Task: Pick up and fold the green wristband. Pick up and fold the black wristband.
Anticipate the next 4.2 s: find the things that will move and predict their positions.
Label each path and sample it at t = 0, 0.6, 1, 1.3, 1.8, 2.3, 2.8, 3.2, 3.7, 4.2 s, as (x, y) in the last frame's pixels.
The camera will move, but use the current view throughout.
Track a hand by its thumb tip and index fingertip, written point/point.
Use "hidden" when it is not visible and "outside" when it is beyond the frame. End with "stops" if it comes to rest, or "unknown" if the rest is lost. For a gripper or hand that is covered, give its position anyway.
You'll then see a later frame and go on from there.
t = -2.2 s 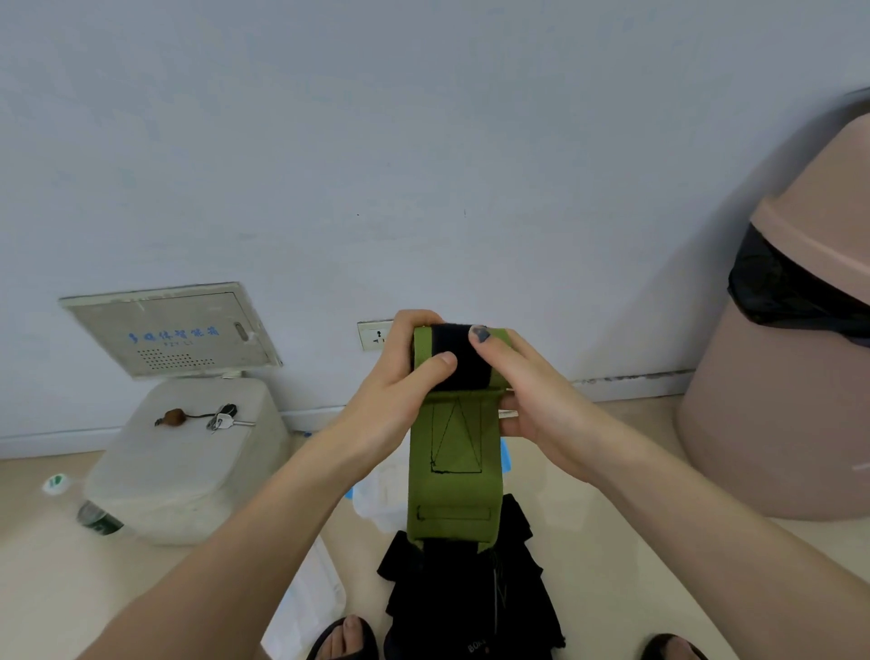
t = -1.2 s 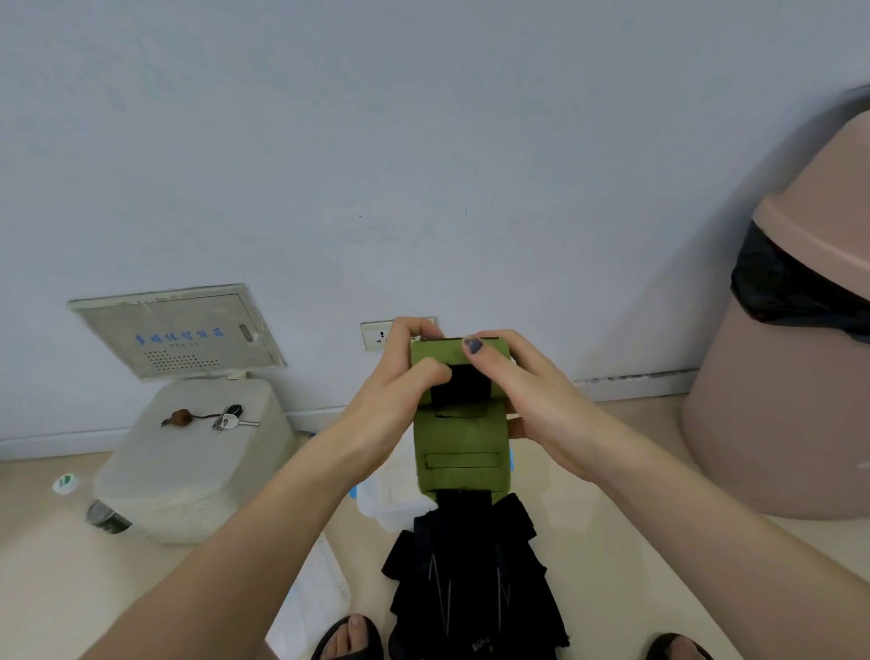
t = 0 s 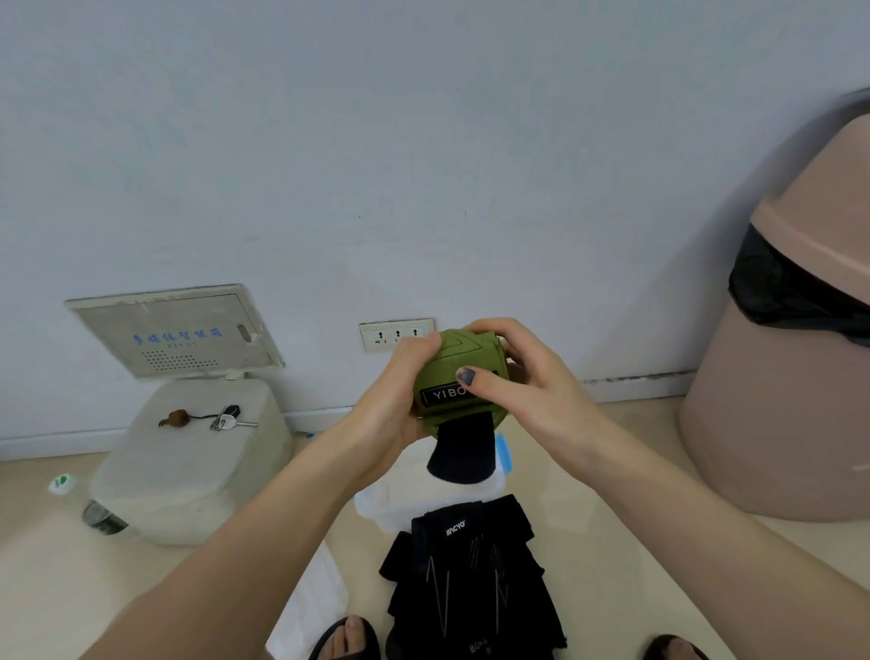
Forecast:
green wristband: (461, 381) (469, 385) (448, 363) (452, 371) (470, 403) (516, 439) (591, 529) (584, 519) (596, 555) (610, 549)
black brace with thin white stripes: (468, 585) (468, 585) (468, 585) (468, 585) (468, 585) (468, 585) (468, 585) (468, 585) (468, 585) (488, 569)
left hand: (435, 335)/(468, 353) (454, 361)/(459, 358) (432, 338)/(433, 336) (442, 348)/(448, 341) (467, 369)/(489, 372) (520, 396)/(513, 413) (588, 486)/(601, 494) (537, 491)/(537, 498) (508, 571)/(506, 544) (483, 577)/(473, 567)
right hand: (461, 371)/(461, 338) (490, 331)/(473, 318) (489, 404)/(467, 380) (481, 378)/(476, 380) (477, 367)/(479, 376) (534, 382)/(521, 371) (579, 556)/(579, 479) (576, 548)/(594, 515) (590, 564)/(610, 548) (599, 565)/(632, 545)

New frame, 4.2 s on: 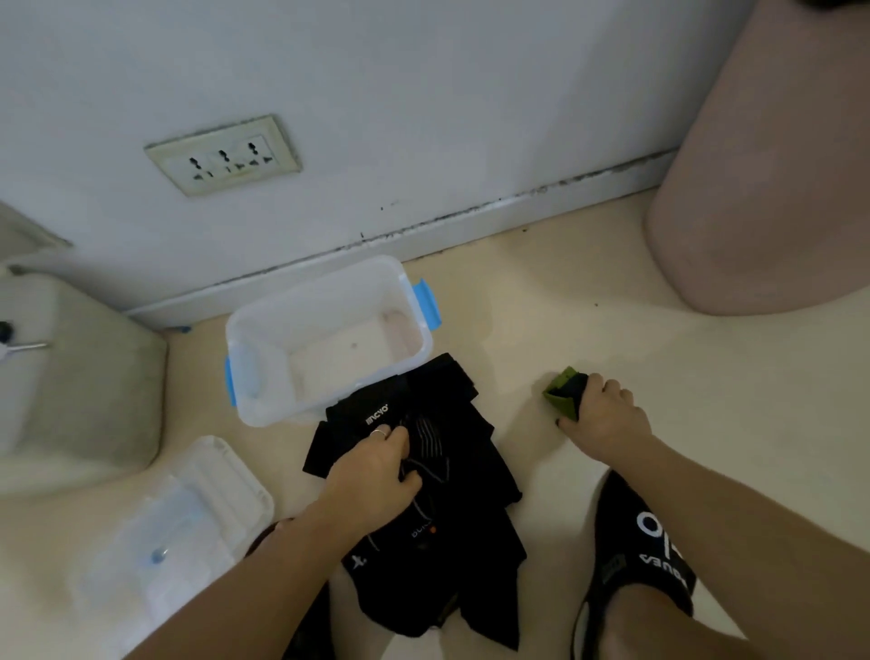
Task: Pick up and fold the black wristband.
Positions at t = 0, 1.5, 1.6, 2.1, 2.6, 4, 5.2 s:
green wristband: (567, 393) (586, 414) stops
black brace with thin white stripes: (421, 456) (367, 470) (389, 472) (429, 301) (434, 487) (446, 431) (554, 511)
left hand: (417, 466)/(403, 457) (333, 519)/(351, 423) (345, 465)/(343, 479) (267, 492)/(323, 464) (284, 386)/(307, 411) (361, 592)/(406, 499) (326, 546)/(351, 481)
right hand: (555, 415)/(592, 385) (251, 512)/(290, 538) (254, 506)/(309, 521) (384, 268)/(401, 283) (414, 500)/(431, 490) (453, 445)/(406, 422) (570, 609)/(539, 541)

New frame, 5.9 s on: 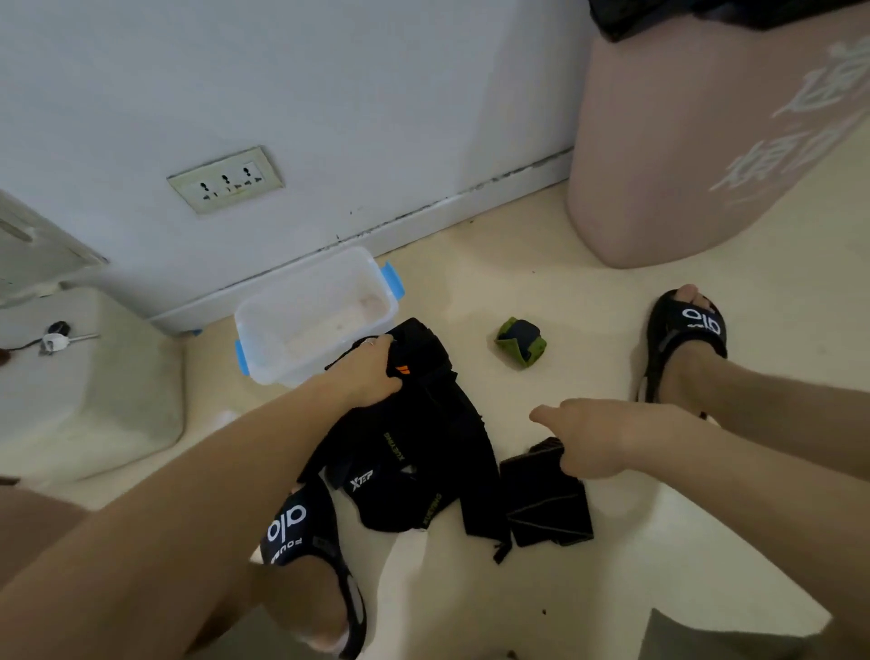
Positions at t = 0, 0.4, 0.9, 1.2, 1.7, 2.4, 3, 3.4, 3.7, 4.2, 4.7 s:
black wrap with orange stripes: (405, 372) (412, 373) (357, 381) (370, 389) (407, 438) (422, 445) (534, 433) (576, 480) stops
left hand: (396, 382)/(391, 344) (408, 369)/(404, 360) (366, 373)/(325, 374) (350, 420)/(322, 421) (335, 410)/(321, 406) (348, 462)/(306, 446) (457, 506)/(462, 500) (363, 371)/(405, 355) (310, 394)/(322, 374) (401, 407)/(385, 378) (401, 371)/(400, 373)
right hand: (565, 449)/(536, 409) (551, 414)/(525, 390) (452, 428)/(440, 358) (392, 454)/(364, 397) (367, 407)/(403, 419) (509, 347)/(513, 376) (595, 361)/(586, 369) (619, 367)/(618, 382) (513, 386)/(513, 396) (466, 417)/(450, 402) (451, 399)/(429, 379)

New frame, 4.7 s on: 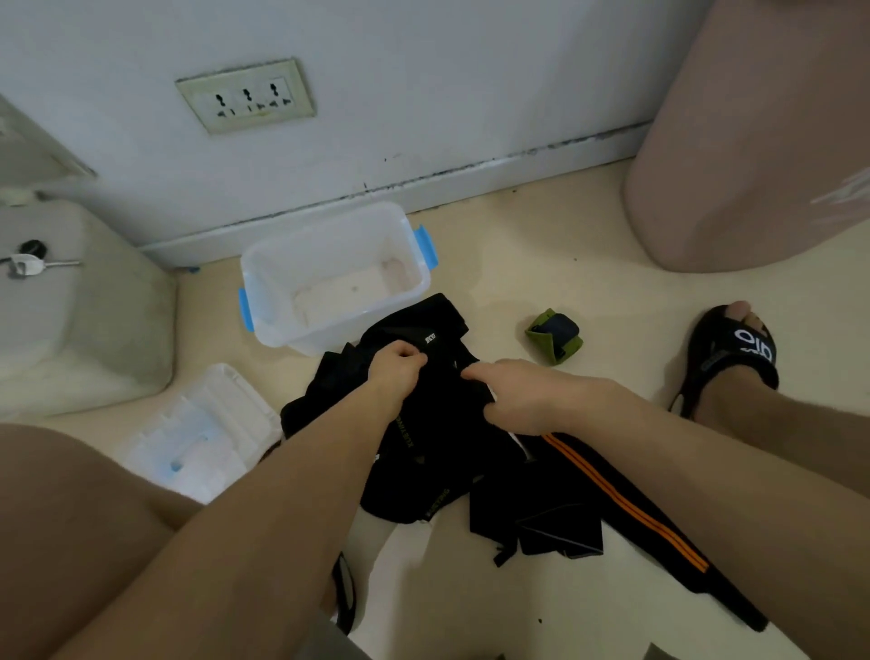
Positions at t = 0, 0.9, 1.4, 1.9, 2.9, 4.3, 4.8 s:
black wrap with small white logo: (435, 365) (550, 410) (511, 370) (612, 412) (622, 426) (588, 582) (588, 582)
left hand: (427, 356)/(426, 358) (357, 396)/(359, 371) (509, 470)/(510, 445) (532, 583)/(529, 540) (508, 618)/(505, 592) (399, 416)/(367, 347) (400, 390)/(391, 402)
right hand: (490, 404)/(463, 374) (522, 345)/(516, 338) (507, 275)/(497, 274) (703, 237)/(704, 215) (719, 276)/(701, 265) (505, 450)/(495, 430) (497, 401)/(468, 353)

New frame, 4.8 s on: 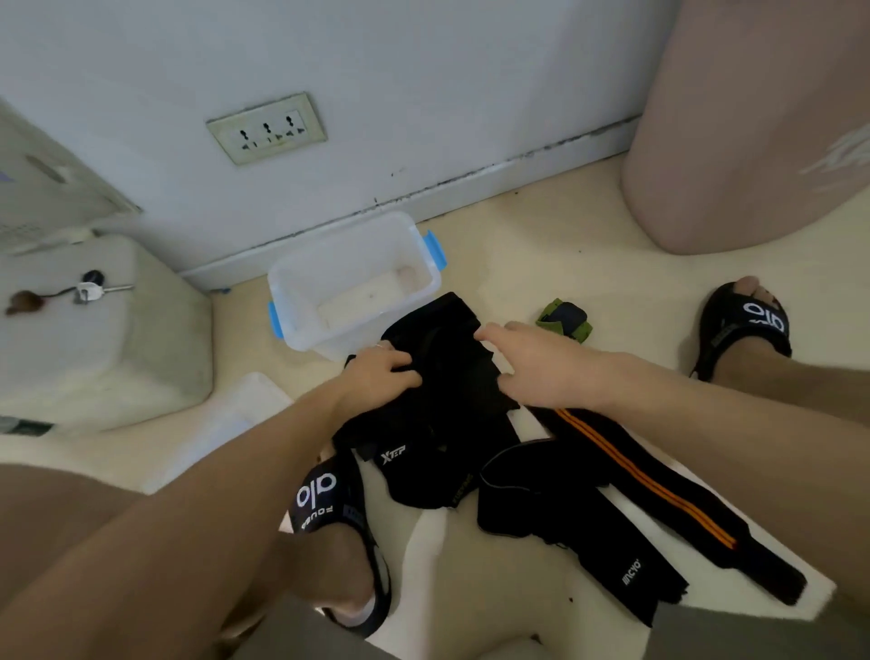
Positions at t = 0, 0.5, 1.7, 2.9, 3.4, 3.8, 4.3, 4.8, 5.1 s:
black XTEP wristband: (449, 374) (431, 415) (461, 356) (510, 402) (483, 449) (534, 401) (497, 401) (511, 387) (536, 392)
black XTEP wristband: (415, 469) (415, 469) (415, 469) (415, 469) (415, 469) (415, 469) (427, 478) (418, 451) (420, 440)
left hand: (418, 378)/(411, 390) (426, 383)/(387, 391) (412, 342)/(412, 371) (450, 389)/(419, 391) (493, 423)/(493, 417) (402, 384)/(394, 391) (388, 471)/(427, 440) (402, 438)/(416, 428) (390, 418)/(396, 409)
right hand: (506, 377)/(477, 336) (442, 405)/(430, 389) (603, 303)/(594, 296) (545, 348)/(597, 387) (512, 469)/(485, 433) (491, 374)/(496, 385) (464, 367)/(467, 376) (486, 355)/(486, 355) (515, 336)/(521, 335)

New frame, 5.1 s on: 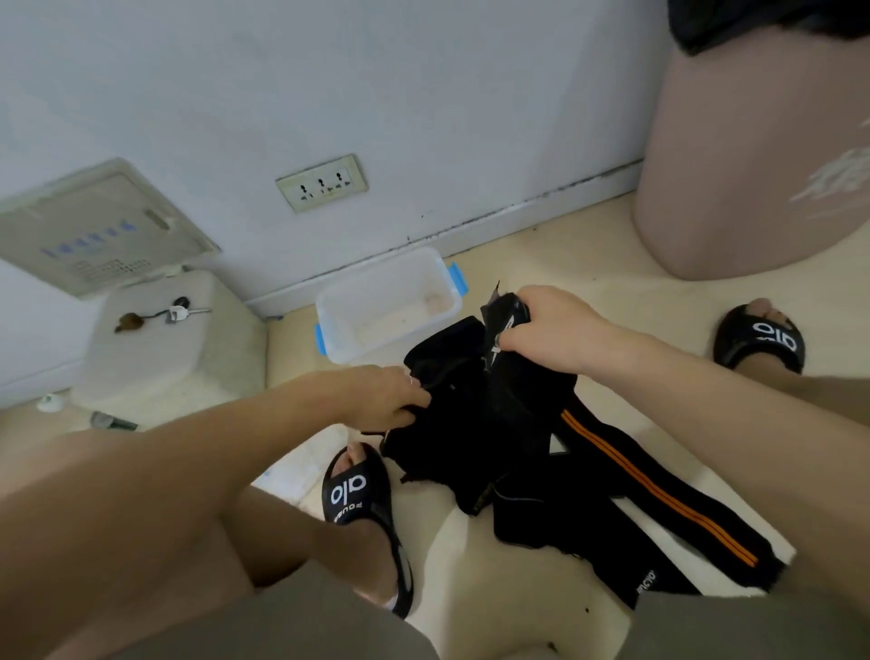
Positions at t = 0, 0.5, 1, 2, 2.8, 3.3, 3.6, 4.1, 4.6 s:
black XTEP wristband: (527, 381) (540, 404) (520, 411) (543, 364) (554, 389) (560, 385) (536, 357) (528, 312) (542, 296)
black XTEP wristband: (435, 429) (429, 407) (432, 413) (465, 353) (407, 284) (392, 264) (404, 267) (453, 273) (435, 194)
left hand: (411, 412)/(416, 406) (426, 365)/(418, 374) (426, 387)/(447, 374) (450, 341)/(485, 316) (442, 228)/(420, 238) (417, 210)/(390, 223) (439, 250)/(421, 238) (466, 237)/(465, 310) (432, 189)/(449, 181)
right hand: (508, 334)/(515, 335) (497, 363)/(470, 326) (440, 350)/(472, 358) (468, 293)/(493, 304) (460, 343)/(450, 339) (472, 339)/(460, 334) (461, 296)/(467, 304) (480, 228)/(479, 242) (494, 228)/(486, 220)

